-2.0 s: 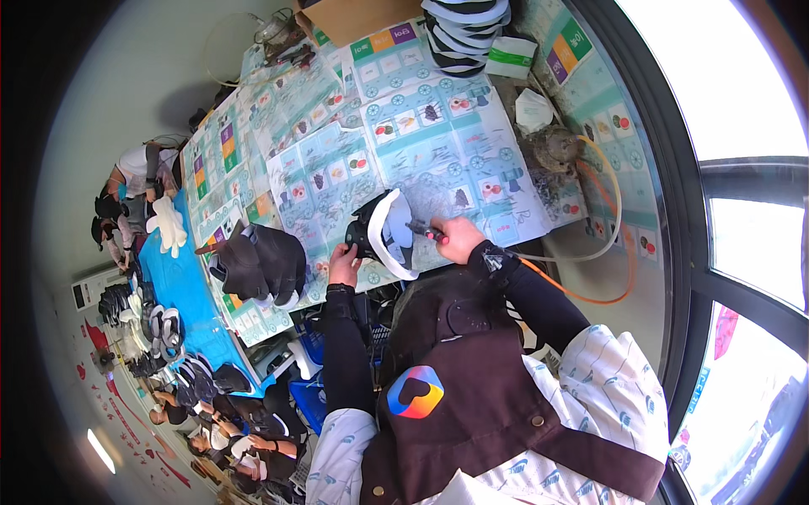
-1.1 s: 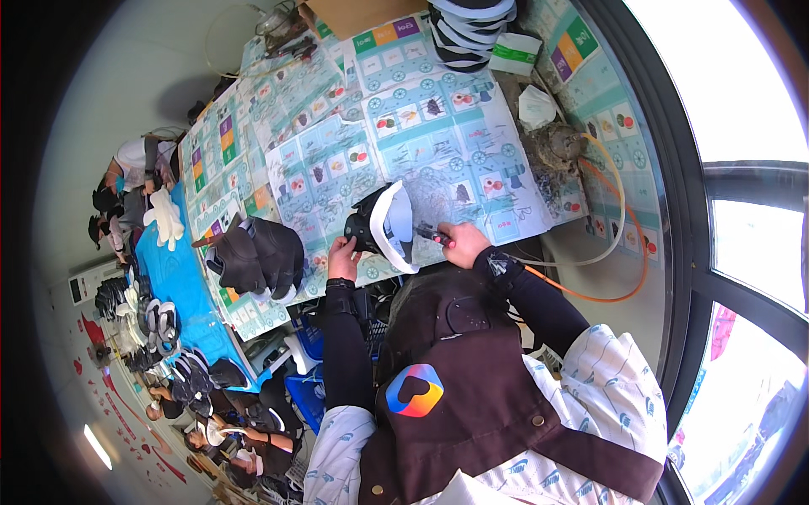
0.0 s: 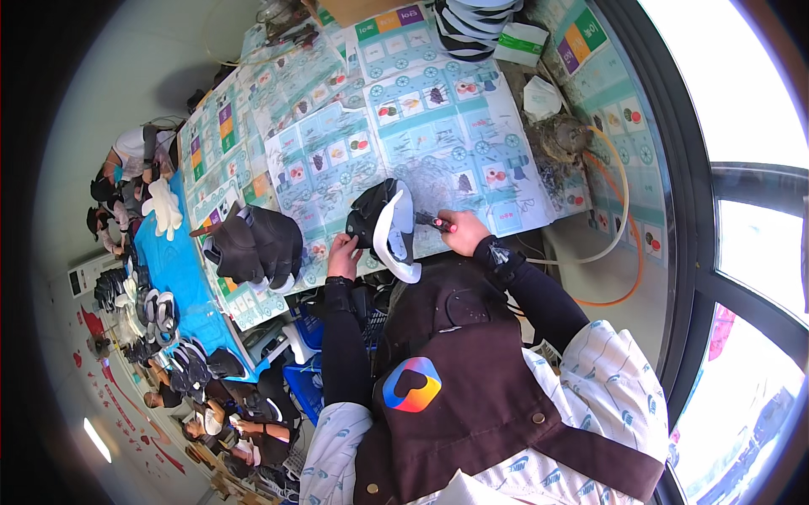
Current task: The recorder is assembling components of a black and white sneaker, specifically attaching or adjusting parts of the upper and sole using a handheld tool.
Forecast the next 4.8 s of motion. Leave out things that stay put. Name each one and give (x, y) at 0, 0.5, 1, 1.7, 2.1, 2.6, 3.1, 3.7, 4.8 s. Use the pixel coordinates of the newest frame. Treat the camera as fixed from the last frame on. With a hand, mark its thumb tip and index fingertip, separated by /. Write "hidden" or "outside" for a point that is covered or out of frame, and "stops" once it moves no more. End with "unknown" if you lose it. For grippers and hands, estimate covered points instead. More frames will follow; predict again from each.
glue spray gun with hoses: (435, 222) (438, 228) (446, 229) (439, 218) (424, 224) (424, 213) (426, 216) (431, 223) (477, 198)
bunch of black and white shoe uppers: (383, 227) (383, 226) (393, 220) (377, 212) (376, 219) (379, 219) (378, 219) (380, 220) (376, 198)
left hand: (355, 236)/(347, 238) (354, 233)/(347, 215) (375, 182)/(370, 193) (350, 184)/(343, 188) (346, 191)/(343, 195) (349, 189)/(345, 195) (349, 190)/(344, 193) (350, 189)/(345, 193) (371, 199)/(362, 191)
right hand: (445, 227)/(438, 221) (450, 231)/(445, 226) (456, 237)/(450, 229) (448, 226)/(445, 219) (431, 222)/(429, 220) (431, 218)/(429, 215) (434, 218)/(432, 214) (438, 222)/(438, 221) (477, 214)/(478, 210)

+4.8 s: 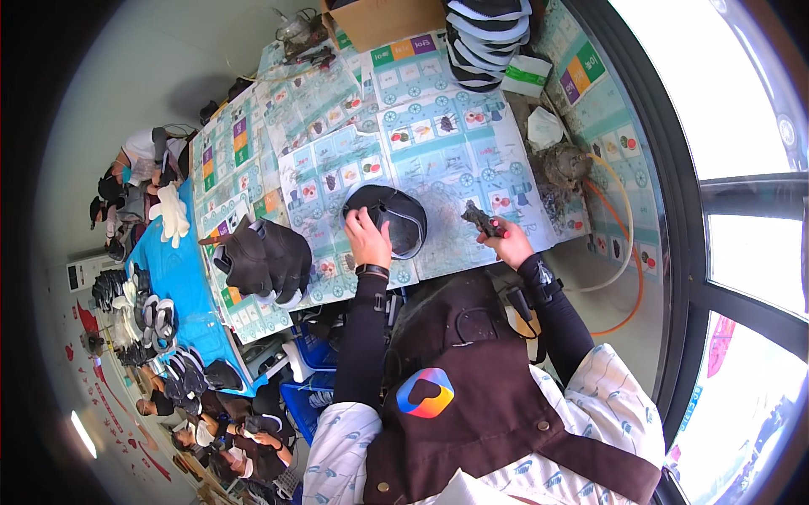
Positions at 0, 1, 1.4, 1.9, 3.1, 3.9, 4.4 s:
glue spray gun with hoses: (484, 222) (467, 239) (463, 242) (460, 247) (454, 231) (446, 246) (451, 245)
bunch of black and white shoe uppers: (388, 220) (402, 228) (398, 231) (395, 231) (381, 212) (379, 234) (383, 232)
left hand: (383, 220)/(375, 212) (426, 199)/(415, 197) (425, 202)/(414, 200) (419, 201)/(412, 198) (403, 228)/(395, 216) (406, 261)/(397, 249) (409, 261)/(401, 248)
right hand: (484, 238)/(485, 234) (475, 242)/(472, 237) (476, 247)/(469, 240) (472, 253)/(467, 247) (459, 233)/(459, 233) (454, 243)/(452, 242) (459, 248)/(455, 244)

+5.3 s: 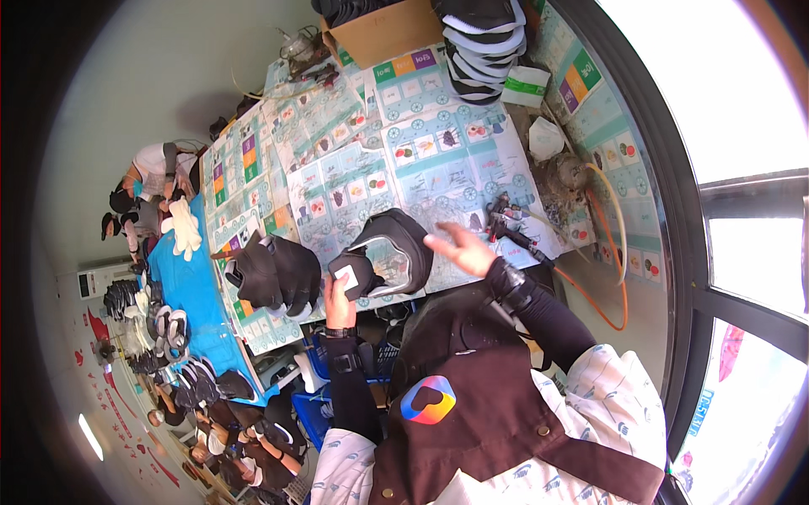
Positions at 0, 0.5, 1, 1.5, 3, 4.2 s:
glue spray gun with hoses: (508, 231) (508, 231) (504, 213) (502, 213) (482, 224) (479, 239)
bunch of black and white shoe uppers: (384, 254) (383, 256) (379, 256) (387, 234) (381, 227) (393, 216)
left hand: (343, 273)/(344, 258) (339, 278)/(342, 259) (334, 261)/(339, 256) (348, 237)/(352, 238) (344, 234)/(348, 228) (363, 215)/(362, 205)
right hand: (433, 239)/(446, 223) (429, 217)/(422, 226) (483, 223)/(487, 203) (501, 226)/(500, 213) (489, 239)/(481, 227) (494, 246)/(481, 236)

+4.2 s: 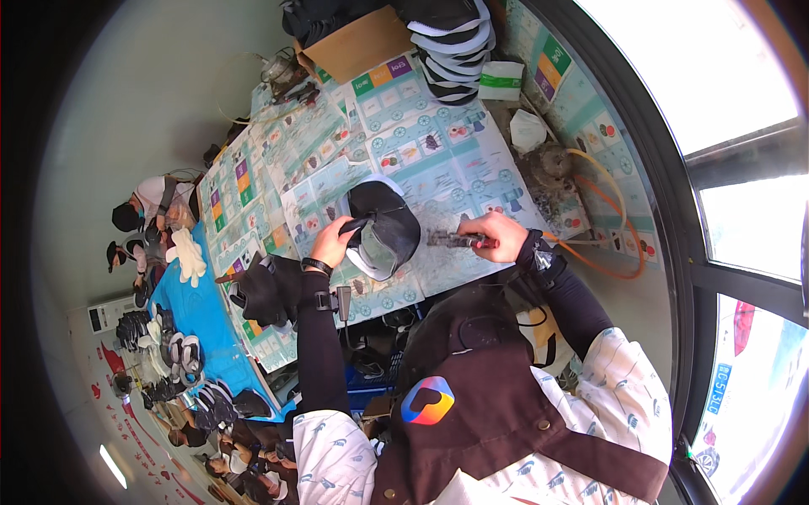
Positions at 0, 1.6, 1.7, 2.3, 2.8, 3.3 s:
glue spray gun with hoses: (458, 240) (449, 235) (485, 209) (485, 207) (468, 212) (464, 219)
bunch of black and white shoe uppers: (380, 227) (346, 262) (356, 259) (120, 409) hidden hidden
bunch of black and white shoe uppers: (267, 289) (267, 289) (267, 289) (267, 289) (251, 310) (245, 312)
left hand: (350, 229)/(349, 220) (331, 273)/(332, 273) (337, 273)/(340, 270) (161, 363)/(152, 351) (255, 312)/(246, 314) (258, 309)/(242, 310)
right hand: (479, 245)/(464, 237) (467, 239)/(460, 224) (488, 219)/(490, 199) (481, 191)/(476, 180) (473, 220)/(470, 212) (465, 234)/(461, 225)

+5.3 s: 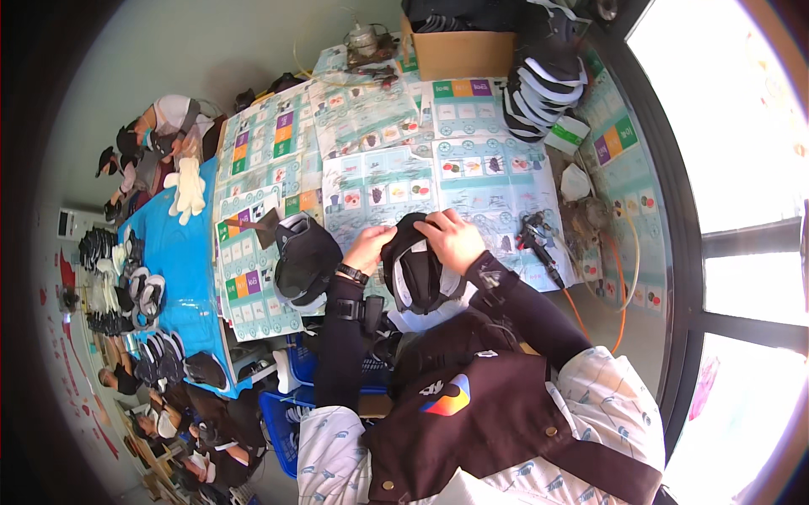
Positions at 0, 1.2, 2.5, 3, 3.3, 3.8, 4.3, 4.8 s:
glue spray gun with hoses: (536, 244) (526, 241) (490, 267) (492, 279) (512, 255) (483, 253) (484, 255) (482, 261)
bunch of black and white shoe uppers: (421, 265) (433, 251) (438, 246) (440, 246) (443, 243) (430, 229) (430, 235) (431, 237)
left hand: (391, 227)/(400, 228) (399, 237)/(393, 234) (411, 233)/(399, 232) (412, 235)/(402, 232) (409, 229)/(404, 224) (394, 227)/(392, 221) (398, 235)/(393, 229) (398, 237)/(395, 230)
right hand: (433, 238)/(421, 221) (507, 254)/(511, 241) (502, 273)/(497, 267) (505, 280)/(499, 276) (521, 271)/(515, 262) (493, 259)/(487, 250) (493, 264)/(486, 257) (492, 266)/(486, 260)

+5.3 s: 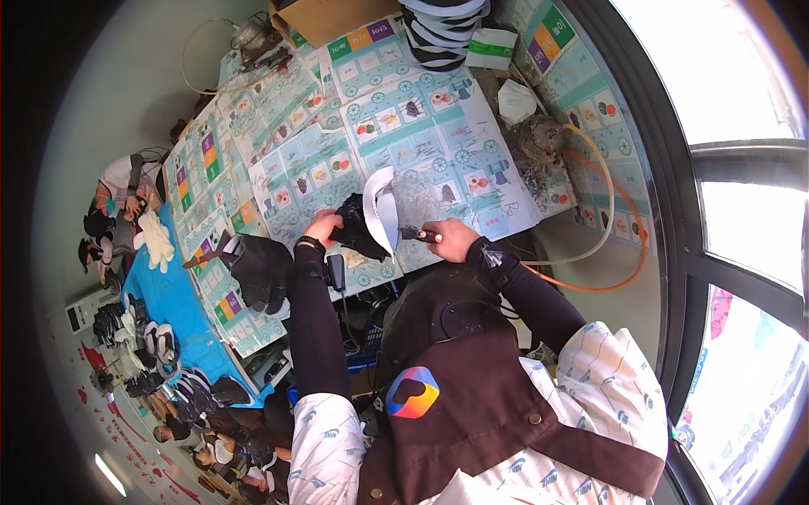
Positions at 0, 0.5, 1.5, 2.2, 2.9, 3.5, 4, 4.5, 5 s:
glue spray gun with hoses: (421, 235) (440, 233) (407, 221) (417, 232) (416, 233) (413, 246) (417, 245) (419, 253) (463, 195)
bunch of black and white shoe uppers: (369, 217) (400, 227) (369, 225) (368, 232) (369, 235) (367, 244) (369, 243) (369, 243) (359, 238)
left hand: (337, 217)/(338, 204) (367, 192)/(351, 202) (333, 204)/(334, 210) (334, 210)/(333, 215) (334, 215)/(334, 221) (333, 225)/(334, 230) (335, 224)/(336, 229) (335, 222)/(335, 228) (363, 235)/(369, 225)
right hand: (433, 238)/(426, 234) (442, 234)/(436, 228) (421, 223)/(417, 217) (430, 230)/(425, 224) (426, 238)/(422, 233) (425, 250)/(421, 244) (427, 251)/(428, 249) (429, 256)/(429, 254) (463, 210)/(460, 202)

